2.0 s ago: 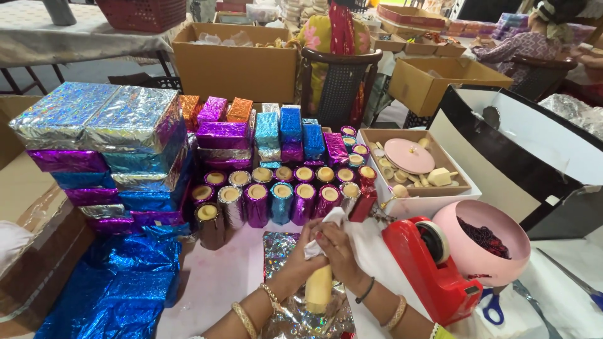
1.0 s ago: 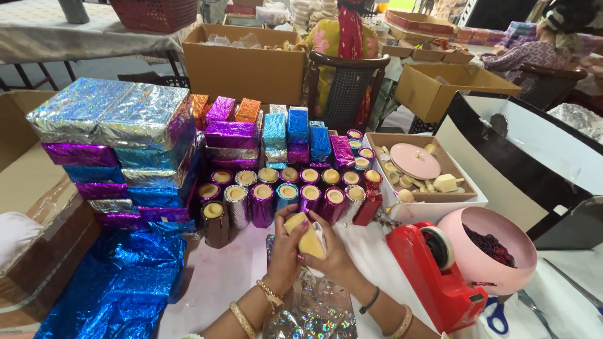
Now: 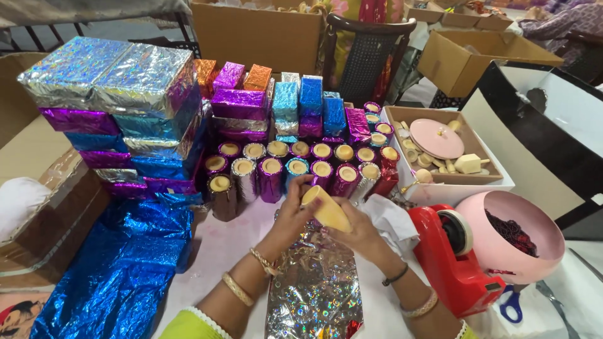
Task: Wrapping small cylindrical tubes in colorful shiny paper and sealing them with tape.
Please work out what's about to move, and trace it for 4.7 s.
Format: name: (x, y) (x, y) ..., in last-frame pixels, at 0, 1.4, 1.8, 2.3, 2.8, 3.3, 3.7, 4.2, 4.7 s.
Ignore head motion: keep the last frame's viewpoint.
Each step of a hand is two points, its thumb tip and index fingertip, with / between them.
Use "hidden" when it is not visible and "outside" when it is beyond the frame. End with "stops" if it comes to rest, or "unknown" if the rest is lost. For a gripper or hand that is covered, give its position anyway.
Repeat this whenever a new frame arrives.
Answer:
pale wooden cylinder: (327, 209) (309, 240) (312, 241) hidden hidden hidden hidden hidden hidden
red and silver foil sheet: (315, 278) (308, 257) (310, 264) (311, 264) (310, 262) (310, 253) (308, 241) (311, 250) (309, 253)
left hand: (320, 200)/(310, 178) (303, 210)/(307, 195) (304, 237)/(309, 232) (309, 242)/(310, 226) (295, 247)/(308, 221) (294, 249)/(307, 222) (292, 248)/(306, 222) (290, 258)/(305, 226) (283, 264)/(301, 229)
right hand: (323, 230)/(329, 201) (314, 258)/(316, 226) (319, 242)/(327, 204) (325, 245)/(325, 237) (322, 248)/(323, 245) (324, 237)/(333, 232) (320, 249)/(315, 227) (323, 256)/(319, 234) (327, 256)/(319, 236)

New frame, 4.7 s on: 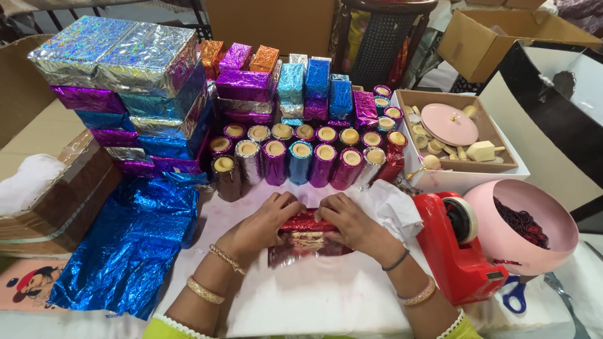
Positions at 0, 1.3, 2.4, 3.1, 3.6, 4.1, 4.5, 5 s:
red and silver foil sheet: (307, 234) (309, 247) (312, 250) (308, 248) (310, 236) stops
left hand: (283, 244)/(302, 211) (293, 244)/(302, 227) (291, 256)/(300, 245) (303, 297)/(306, 281) (301, 255)/(295, 249) (304, 250)/(296, 235) (298, 239)/(289, 234) (296, 232)/(285, 227)
right hand: (326, 238)/(319, 218) (338, 242)/(325, 237) (336, 249)/(330, 238) (333, 249)/(323, 235) (324, 271)/(324, 239) (326, 246)/(330, 237) (322, 242)/(333, 230) (322, 233)/(332, 226)

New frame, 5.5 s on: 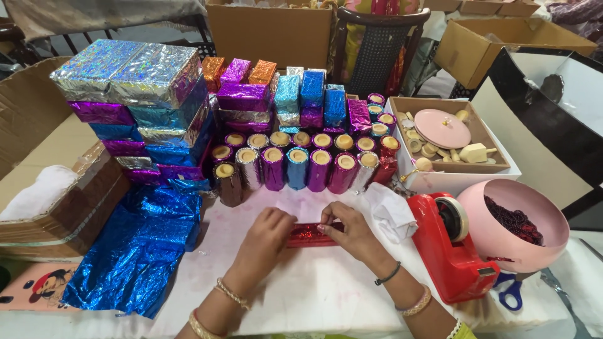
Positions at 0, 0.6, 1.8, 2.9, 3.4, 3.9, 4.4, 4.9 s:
red and silver foil sheet: (310, 234) (318, 231) (324, 213) (325, 216) (325, 214) (322, 211) stops
left hand: (288, 240)/(292, 219) (299, 246)/(308, 222) (307, 229)/(314, 208) (316, 223)/(324, 202) (314, 214)/(320, 191) (316, 222)/(321, 193) (315, 212)/(322, 191) (316, 228)/(312, 205)
right hand: (320, 228)/(327, 222) (335, 209)/(338, 204) (330, 223)/(334, 203) (331, 233)/(331, 226) (330, 242)/(331, 236) (328, 229)/(329, 223) (329, 213)/(331, 206) (329, 203)/(330, 196)

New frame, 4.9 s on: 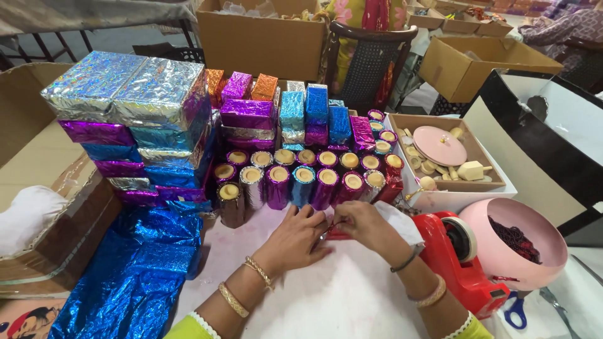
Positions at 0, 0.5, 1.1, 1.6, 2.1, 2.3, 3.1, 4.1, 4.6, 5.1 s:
left hand: (330, 255)/(323, 229) (312, 236)/(319, 227) (304, 221)/(307, 214) (322, 245)/(334, 224) (327, 239)/(334, 221) stops
right hand: (340, 226)/(340, 218) (337, 224)/(334, 216) (336, 223)/(333, 215) (337, 222)/(334, 215) (340, 219)/(336, 214) (349, 213)/(346, 208) (351, 223)/(352, 221) (346, 223)/(346, 219) (345, 223)/(346, 214) (351, 223)/(359, 218)

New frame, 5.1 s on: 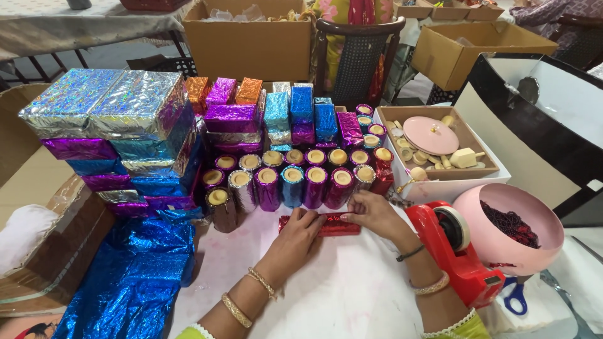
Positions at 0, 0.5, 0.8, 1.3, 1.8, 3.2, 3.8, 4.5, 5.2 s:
right hand: (344, 219)/(352, 214) (376, 230)/(382, 223) (486, 259)/(498, 254) (491, 269)/(494, 266) (489, 271)/(493, 267) (501, 291)/(507, 286) (497, 289)/(502, 293) (357, 221)/(362, 215) (331, 213)/(334, 208)

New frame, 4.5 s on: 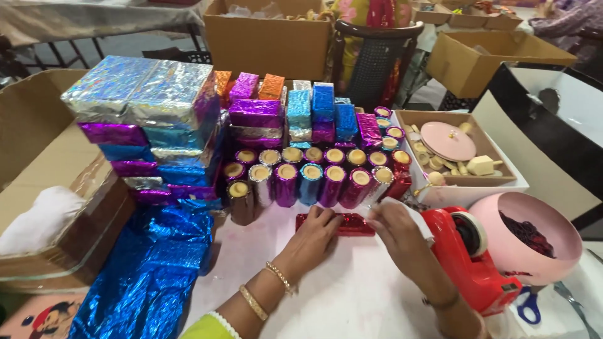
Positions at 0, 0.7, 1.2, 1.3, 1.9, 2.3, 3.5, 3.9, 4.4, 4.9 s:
red and silver foil sheet: (345, 225) (344, 225) (343, 223) (344, 223) (345, 223) (348, 221) (346, 221) (342, 217) (332, 209) (331, 217)
left hand: (336, 238)/(342, 218) (337, 236)/(342, 218) (336, 237)/(343, 215) (337, 237)/(343, 215) (337, 237)/(344, 214) (338, 235)/(343, 213) (338, 229)/(336, 196) (338, 234)/(332, 206) (340, 223)/(321, 202) (324, 218)/(322, 190)
right hand: (372, 220)/(377, 215) (344, 212)/(347, 207) (344, 210)/(343, 202) (344, 210)/(342, 201) (349, 209)/(347, 207) (352, 205)/(355, 202) (354, 239)/(348, 205) (353, 230)/(345, 200) (331, 207)/(347, 172) (332, 214)/(334, 190)

